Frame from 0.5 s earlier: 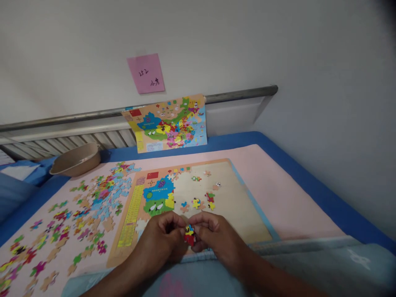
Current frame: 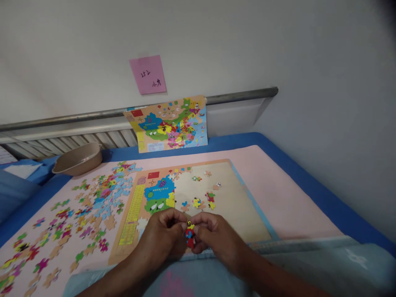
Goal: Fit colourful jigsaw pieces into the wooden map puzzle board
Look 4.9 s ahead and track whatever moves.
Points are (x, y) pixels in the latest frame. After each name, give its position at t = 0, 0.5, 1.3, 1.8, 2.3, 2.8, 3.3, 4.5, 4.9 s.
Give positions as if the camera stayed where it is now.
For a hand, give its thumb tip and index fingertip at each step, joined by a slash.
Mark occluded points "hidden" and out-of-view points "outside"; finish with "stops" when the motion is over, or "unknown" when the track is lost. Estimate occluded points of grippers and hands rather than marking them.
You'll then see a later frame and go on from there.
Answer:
yellow, red and black jigsaw piece: (191, 226) (192, 224) (193, 222) (193, 224) (194, 221) (194, 221) (194, 222) (195, 224) (198, 223)
blue and red jigsaw piece: (189, 238) (190, 237) (191, 232) (192, 233) (191, 231) (191, 230) (189, 231) (186, 228) (185, 226)
right hand: (190, 229)/(188, 229) (190, 225)/(192, 226) (189, 220)/(194, 222) (190, 218)/(194, 223) (192, 215)/(198, 220) (193, 215)/(199, 221) (194, 215)/(200, 221) (192, 215)/(197, 219) (198, 221)/(198, 221)

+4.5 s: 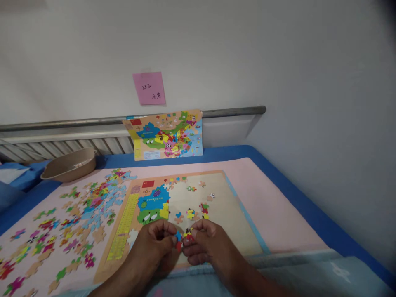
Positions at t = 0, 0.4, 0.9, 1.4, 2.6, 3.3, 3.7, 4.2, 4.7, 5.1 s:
yellow, red and black jigsaw piece: (188, 236) (191, 235) (196, 244) (201, 245) stops
blue and red jigsaw piece: (179, 240) (178, 238) (175, 236) (176, 235) (190, 211) (200, 200) stops
green, red and yellow jigsaw piece: (204, 210) (204, 210) (204, 210) (204, 210) (204, 210) (210, 204) (209, 204) (209, 207) stops
left hand: (180, 237)/(175, 235) (181, 234)/(173, 234) (178, 232)/(172, 231) (179, 233)/(172, 231) (190, 207)/(185, 202) (202, 199)/(197, 195) stops
right hand: (185, 226)/(190, 231) (191, 233)/(191, 233) (199, 239)/(200, 246) (209, 214)/(208, 211) (207, 220)/(207, 207) (209, 214)/(208, 200) (208, 212)/(207, 198) (210, 203)/(208, 200) (213, 206)/(211, 199) (213, 204)/(212, 198)

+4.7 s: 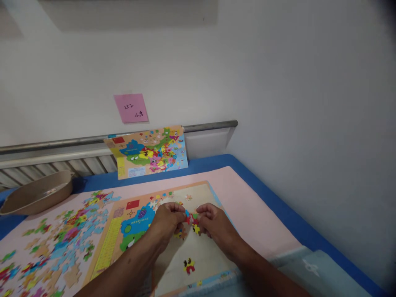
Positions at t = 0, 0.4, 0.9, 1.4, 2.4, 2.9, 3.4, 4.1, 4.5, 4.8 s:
right hand: (198, 219)/(196, 212) (198, 217)/(197, 212) (197, 217)/(197, 212) (198, 218)/(197, 213) (197, 218)/(196, 213) (197, 217)/(196, 213) (196, 219)/(197, 215) (197, 221)/(198, 217) (202, 218)/(201, 222) (201, 222)/(200, 222)

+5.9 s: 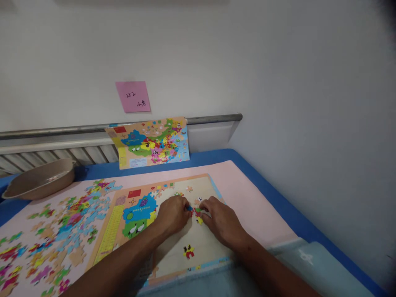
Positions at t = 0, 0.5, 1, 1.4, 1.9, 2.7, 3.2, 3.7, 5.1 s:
yellow, red and black jigsaw piece: (189, 252) (189, 252) (189, 252) (184, 247) (182, 248) (191, 224) (192, 222) (191, 219) hidden
left hand: (186, 212)/(188, 214) (187, 211)/(191, 211) (180, 253)/(188, 260) (176, 251)/(181, 251) (174, 248)/(177, 255) (186, 224)/(186, 230) (185, 223)/(187, 227) (187, 221)/(187, 226) (190, 222)/(190, 225)

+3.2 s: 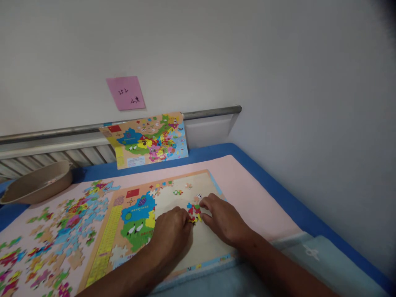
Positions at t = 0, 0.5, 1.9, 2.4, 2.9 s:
yellow jigsaw piece with dark spots: hidden hidden hidden (176, 219) (198, 268)
left hand: (185, 221)/(187, 226) (187, 219)/(187, 224) (190, 220)/(190, 223) (165, 221)/(169, 226) (196, 273)/(198, 238)

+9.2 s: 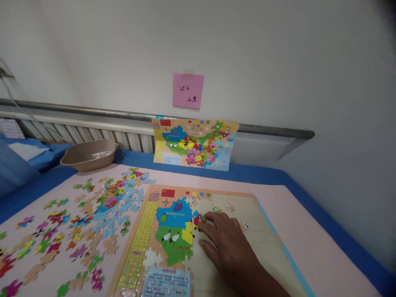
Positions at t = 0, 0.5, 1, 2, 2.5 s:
right hand: (204, 240)/(195, 225) (205, 238)/(197, 223) (211, 235)/(201, 222) (208, 234)/(204, 226) (208, 234)/(204, 226)

